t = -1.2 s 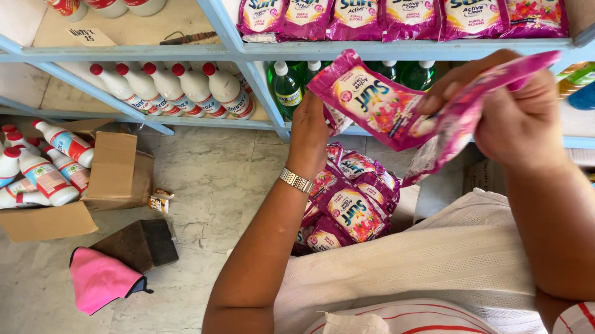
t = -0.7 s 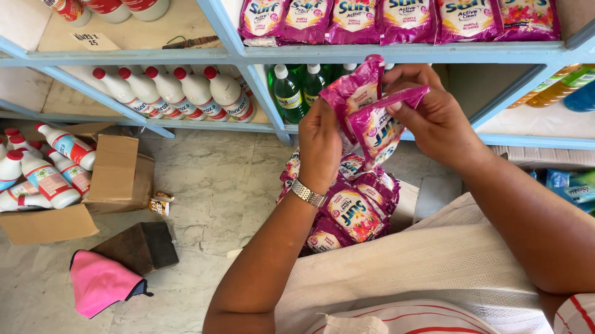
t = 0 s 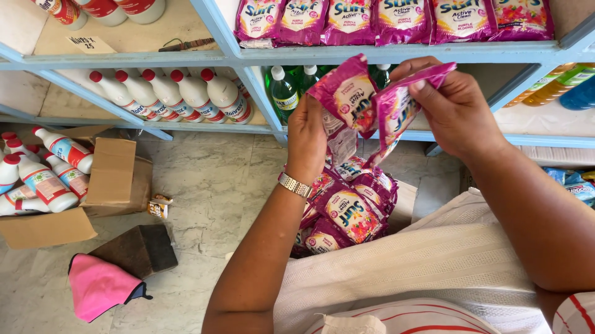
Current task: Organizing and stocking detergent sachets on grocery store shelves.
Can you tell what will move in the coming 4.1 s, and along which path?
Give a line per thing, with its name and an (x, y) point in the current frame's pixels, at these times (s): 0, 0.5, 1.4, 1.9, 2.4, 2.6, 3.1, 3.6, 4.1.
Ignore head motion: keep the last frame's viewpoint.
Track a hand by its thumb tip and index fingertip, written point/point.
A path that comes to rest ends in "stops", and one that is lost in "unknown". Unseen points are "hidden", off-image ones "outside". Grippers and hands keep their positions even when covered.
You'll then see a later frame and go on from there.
strip of purple Surf detergent sachets: (374, 109) (405, 51) (334, 76) (310, 110) (320, 118) (336, 129) (338, 123) (345, 129) (366, 128)
left hand: (315, 97)/(332, 89) (347, 113)/(355, 124) (329, 89)/(329, 73) (290, 88)/(308, 84) (311, 90)/(326, 91) (318, 93)/(335, 92) (309, 92)/(334, 92) (329, 98)/(349, 104) (350, 129)/(348, 96)

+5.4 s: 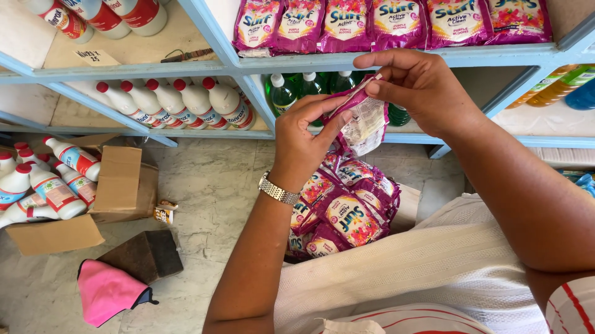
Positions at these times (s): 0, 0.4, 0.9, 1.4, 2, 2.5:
strip of purple Surf detergent sachets: (361, 121) (356, 135) (359, 120) (358, 113) (326, 149) (286, 128)
left hand: (349, 115)/(345, 98) (347, 113)/(347, 101) (349, 102)/(349, 80) (310, 103)/(372, 133) (315, 109)/(326, 107) (270, 92)/(276, 85)
right hand: (370, 90)/(359, 65) (367, 104)/(365, 91) (354, 138)/(342, 109) (355, 111)/(351, 89) (334, 190)/(323, 187) (348, 158)/(307, 158)

